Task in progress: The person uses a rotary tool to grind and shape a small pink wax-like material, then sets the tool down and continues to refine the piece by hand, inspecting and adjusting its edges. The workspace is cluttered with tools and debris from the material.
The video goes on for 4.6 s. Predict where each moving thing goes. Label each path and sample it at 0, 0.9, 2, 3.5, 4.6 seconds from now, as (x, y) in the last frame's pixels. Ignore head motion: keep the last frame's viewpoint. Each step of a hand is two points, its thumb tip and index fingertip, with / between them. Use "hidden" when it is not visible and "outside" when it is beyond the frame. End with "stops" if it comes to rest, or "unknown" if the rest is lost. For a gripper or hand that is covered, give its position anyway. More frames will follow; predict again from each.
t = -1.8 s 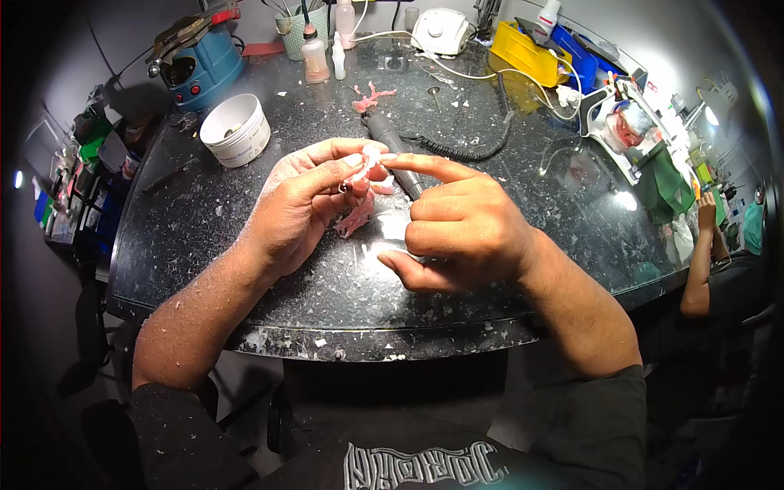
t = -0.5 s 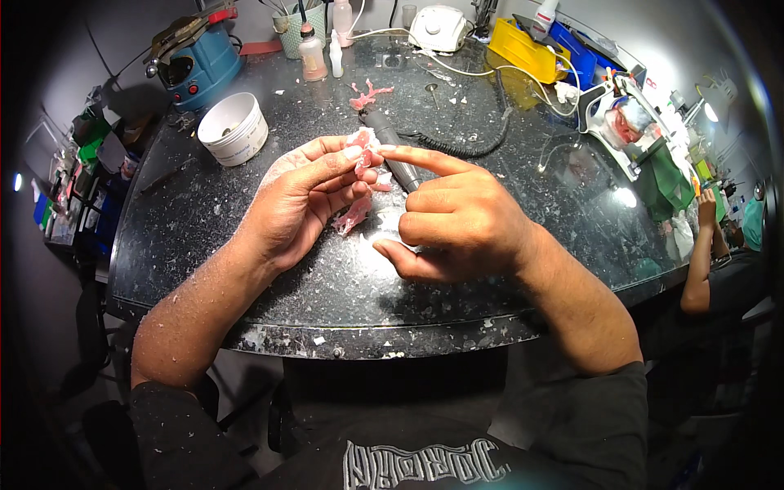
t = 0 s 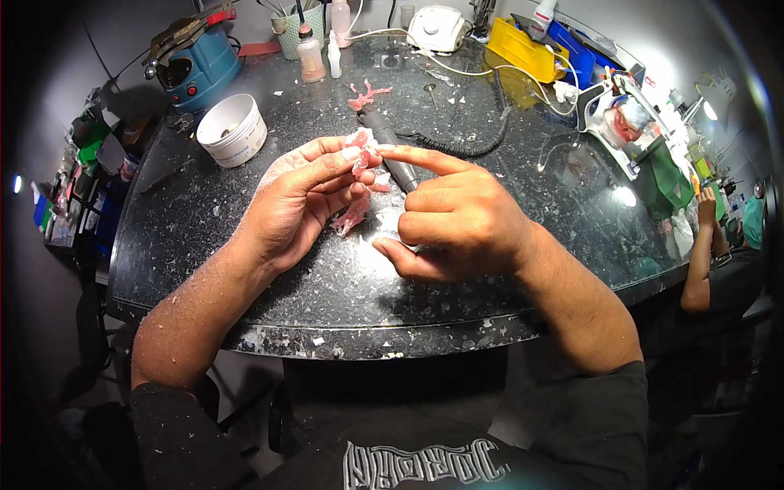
pink partial denture with white teeth: (363, 152) (364, 165) (372, 162) (381, 170) (388, 149)
left hand: (349, 153)/(363, 142) (355, 160)/(373, 144) (353, 159)/(363, 145) (366, 165)/(376, 151) (375, 172)/(368, 157)
right hand: (388, 240)/(420, 243) (391, 235)/(427, 238) (404, 193)/(369, 123) (407, 140)/(396, 150) (397, 152)/(391, 140)

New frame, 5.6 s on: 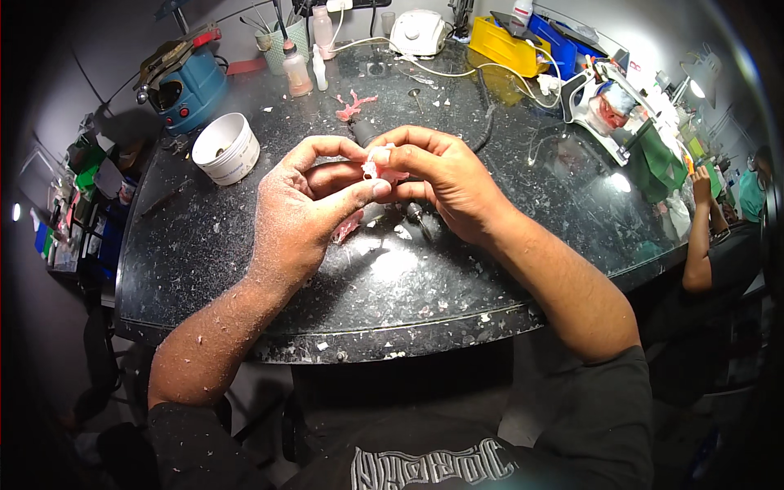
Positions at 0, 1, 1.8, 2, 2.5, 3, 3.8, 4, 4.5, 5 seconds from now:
pink partial denture with white teeth: (381, 165) (413, 148) (404, 142) (407, 139) (411, 143) (398, 151) stops
left hand: (377, 186)/(361, 155) (376, 195)/(383, 121) (384, 205)/(394, 130) (377, 200)/(387, 137) stops
right hand: (386, 148)/(374, 153) (414, 125)/(404, 136) (411, 126)/(413, 122) (412, 124)/(416, 121) (416, 124)/(414, 130) (393, 123)/(393, 126) (396, 120)/(392, 123) stops

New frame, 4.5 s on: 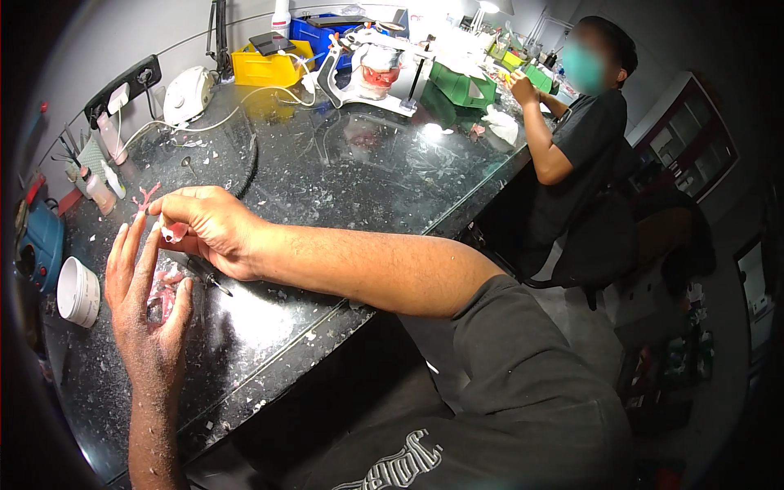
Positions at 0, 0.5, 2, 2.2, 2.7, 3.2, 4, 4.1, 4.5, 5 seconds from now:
pink partial denture with white teeth: (174, 230) (173, 230) (130, 239) (128, 242) (130, 252) (111, 244) (121, 256) stops
small metal mandrel with cutting disc: (190, 168) (190, 168) (190, 168) (190, 168) (190, 168) (176, 170) (145, 177) (133, 192) (121, 241) (140, 284)
right hand: (156, 209)/(153, 212) (157, 207)/(154, 211) outside (376, 71)/(347, 62) unknown

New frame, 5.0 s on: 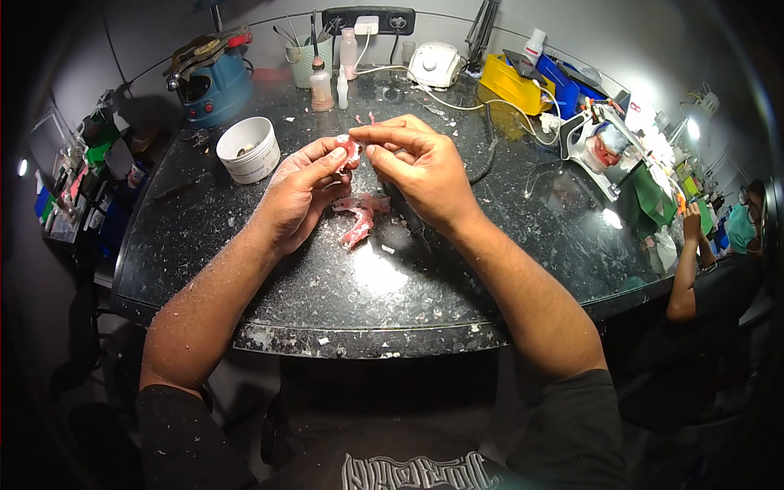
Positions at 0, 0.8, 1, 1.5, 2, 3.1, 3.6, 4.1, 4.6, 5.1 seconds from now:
small metal mandrel with cutting disc: (360, 192) (353, 260) stops
left hand: (340, 150)/(351, 148) (338, 149)/(344, 144) (337, 147)/(342, 141) (333, 147)/(344, 142) (332, 150)/(343, 141) (339, 156)/(341, 138) (338, 151)/(332, 138) stops
right hand: (367, 154)/(358, 134) (378, 162)/(354, 125) (395, 156)/(373, 120) (376, 172)/(350, 123) (377, 170)/(364, 112) (383, 155)/(385, 146) (381, 158)/(384, 148) unknown

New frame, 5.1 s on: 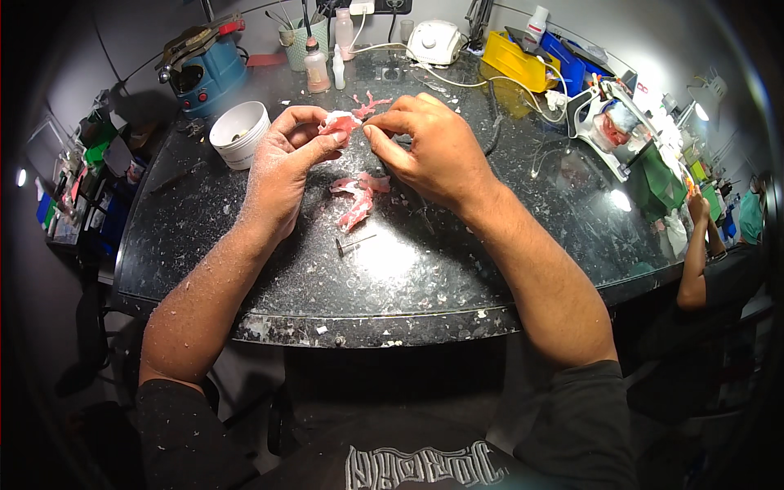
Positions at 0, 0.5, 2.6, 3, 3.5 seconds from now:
left hand: (335, 134)/(330, 117) (338, 134)/(332, 120) (322, 125)/(325, 116) stops
right hand: (376, 136)/(380, 131) (367, 140)/(376, 127) (575, 118)/(536, 112) (563, 119)/(530, 118) unknown

